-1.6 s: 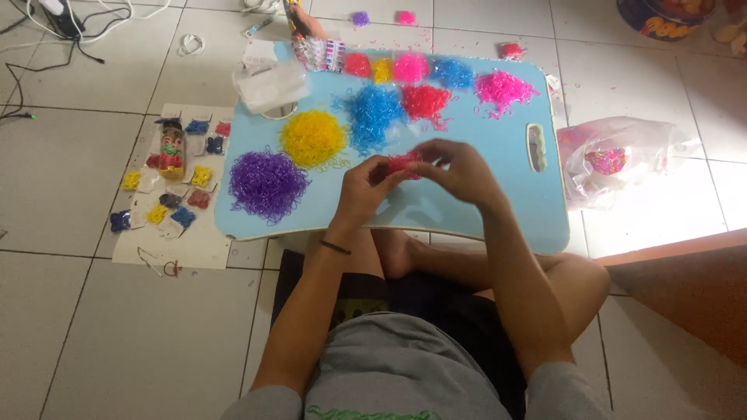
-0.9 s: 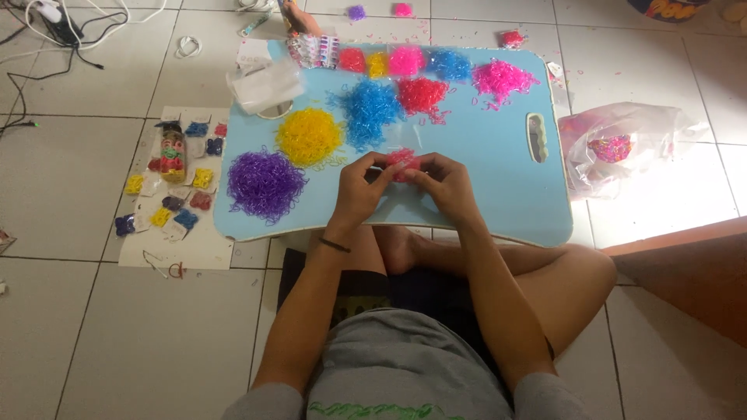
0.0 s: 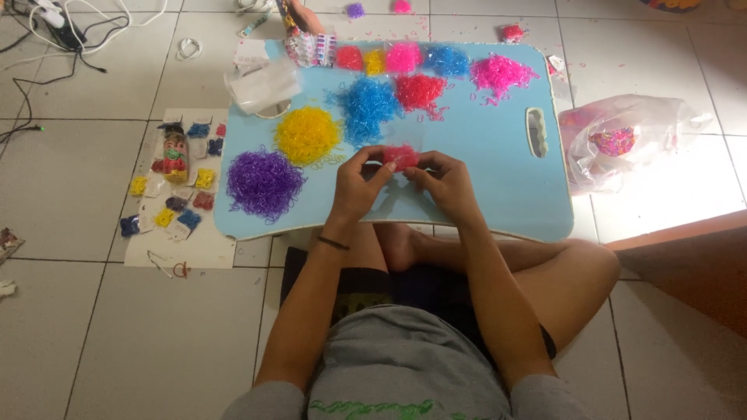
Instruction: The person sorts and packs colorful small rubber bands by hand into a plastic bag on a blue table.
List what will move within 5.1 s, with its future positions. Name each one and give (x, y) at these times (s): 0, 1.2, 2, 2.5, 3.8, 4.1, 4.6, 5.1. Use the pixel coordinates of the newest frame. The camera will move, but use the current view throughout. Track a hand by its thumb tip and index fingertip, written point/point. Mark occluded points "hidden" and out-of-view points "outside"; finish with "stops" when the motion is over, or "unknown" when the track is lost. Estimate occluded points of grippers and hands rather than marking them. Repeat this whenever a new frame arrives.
small clear bag of red rubber bands: (400, 156) (392, 149) (395, 151) (402, 154) (407, 163) (406, 162) (406, 163) (373, 142)
left hand: (394, 164)/(390, 154) (393, 163)/(388, 151) (394, 165)/(387, 152) (397, 174)/(392, 156) (400, 179)/(397, 161) (406, 180)/(397, 161) (401, 168)/(397, 164) (370, 152)/(366, 141)
right hand: (408, 173)/(409, 166) (444, 111)/(438, 100) (438, 103)/(438, 107) (435, 102)/(438, 99) (410, 127)/(410, 118) (414, 167)/(414, 157) (416, 168)/(413, 164) (414, 163)/(405, 151)

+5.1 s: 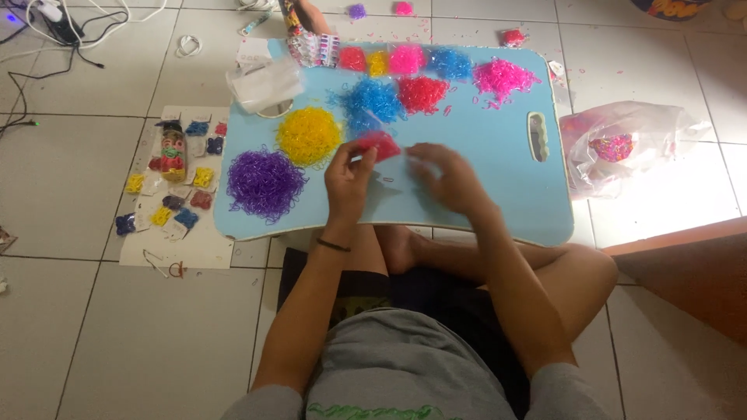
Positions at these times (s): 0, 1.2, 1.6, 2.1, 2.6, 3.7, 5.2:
small clear bag of red rubber bands: (377, 144) (377, 146) (379, 146) (381, 147) (391, 154) (408, 171) (413, 175)
left hand: (374, 154)/(370, 142) (376, 153)/(369, 142) (376, 152)/(369, 142) (378, 155)/(372, 145) (389, 159)/(385, 152) (402, 177)/(400, 164) (407, 180)/(403, 166)
right hand: (417, 166)/(409, 153) (425, 126)/(426, 117) (429, 121)/(442, 115) (435, 118)/(438, 120) (448, 114)/(446, 111) (421, 145)/(415, 143) (412, 147)/(431, 172)

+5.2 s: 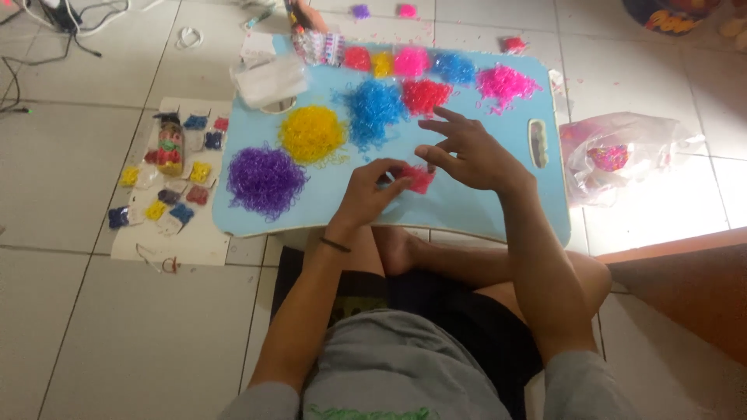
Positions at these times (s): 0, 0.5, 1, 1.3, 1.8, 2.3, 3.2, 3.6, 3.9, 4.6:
small clear bag of red rubber bands: (417, 177) (413, 173) (413, 172) (413, 172) (410, 174) (413, 177) (415, 179) (412, 175) (393, 157) (398, 160)
left hand: (410, 182)/(407, 168) (408, 178)/(405, 169) (409, 177)/(404, 170) (409, 177)/(405, 168) (406, 177)/(403, 169) (406, 182)/(405, 171) (407, 185)/(407, 174) (405, 183)/(404, 167) (390, 162)/(386, 153) (394, 165)/(390, 157)
right hand: (418, 149)/(435, 175) (452, 134)/(446, 123) (445, 144)/(441, 136) (444, 155)/(439, 152) (443, 166)/(445, 175) (437, 133)/(428, 124) (414, 149)/(410, 101) (458, 115)/(452, 89) (415, 205)/(410, 179) (422, 233)/(421, 227)

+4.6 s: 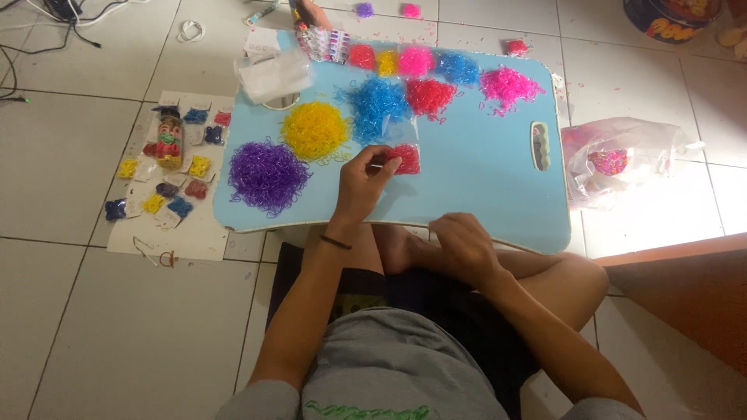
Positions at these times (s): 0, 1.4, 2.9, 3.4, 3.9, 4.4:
small clear bag of red rubber bands: (403, 156) (418, 174) (410, 167) (411, 170) (410, 172) (410, 180)
left hand: (400, 162)/(394, 153) (411, 178)/(409, 166) (399, 162)/(400, 157) (405, 167)/(401, 164) stops
right hand: (427, 230)/(426, 225) (442, 145)/(442, 132) (434, 169)/(435, 172) (448, 143)/(450, 142) (433, 151)/(436, 134) (431, 170)/(429, 166)

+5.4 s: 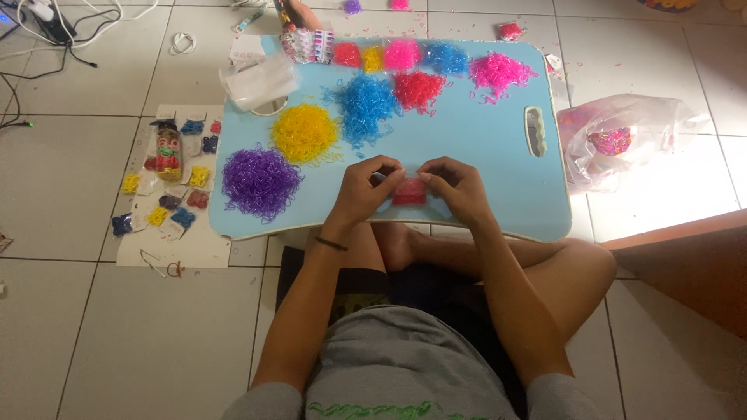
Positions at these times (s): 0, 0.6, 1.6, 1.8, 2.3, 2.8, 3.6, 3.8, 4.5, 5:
small clear bag of red rubber bands: (409, 189) (407, 194) (407, 185) (408, 185) (409, 183) (408, 186) (424, 216) (421, 216) (316, 30) (323, 53)
left hand: (399, 170)/(402, 172) (404, 175)/(404, 173) (401, 171)/(402, 171) (400, 169)/(399, 170) (395, 165)/(396, 167) (403, 175)/(402, 174) (420, 213)/(420, 179) (423, 206)/(423, 179) (307, 15)/(305, 11) (315, 2)/(300, 3)
right hand: (424, 178)/(422, 173) (421, 181)/(419, 181) (425, 174)/(423, 173) (428, 171)/(426, 172) (435, 168)/(430, 170) (420, 184)/(417, 165) (467, 199)/(436, 208) (468, 199)/(434, 207) (463, 177)/(456, 157) (464, 179)/(455, 160)

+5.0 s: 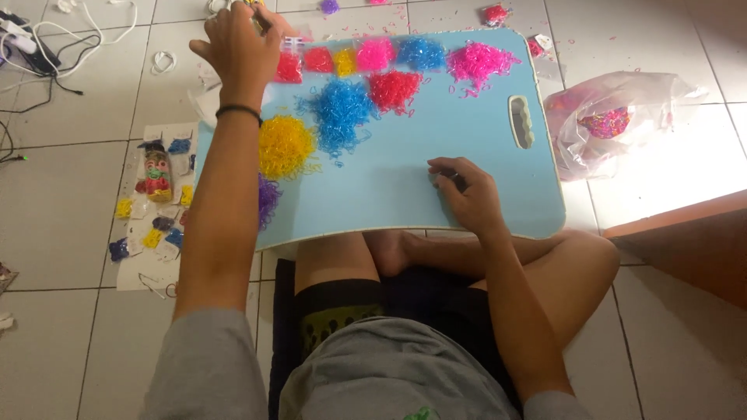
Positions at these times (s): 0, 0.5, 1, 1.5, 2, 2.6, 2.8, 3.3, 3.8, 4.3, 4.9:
left hand: (273, 16)/(258, 20) (287, 70)/(279, 35) (281, 49)/(279, 45) (282, 52)/(278, 53) (271, 53)/(278, 50) (278, 31)/(278, 12) (321, 93)/(309, 57) (388, 188)/(391, 178) (386, 193)/(391, 189) (385, 192)/(392, 190) (376, 186)/(381, 176)
right hand: (441, 183)/(431, 165) (440, 185)/(431, 168) (440, 183)/(432, 170) (438, 182)/(431, 170) (440, 185)/(431, 172) (439, 185)/(431, 174) (443, 184)/(436, 172) (442, 187)/(431, 180) stops

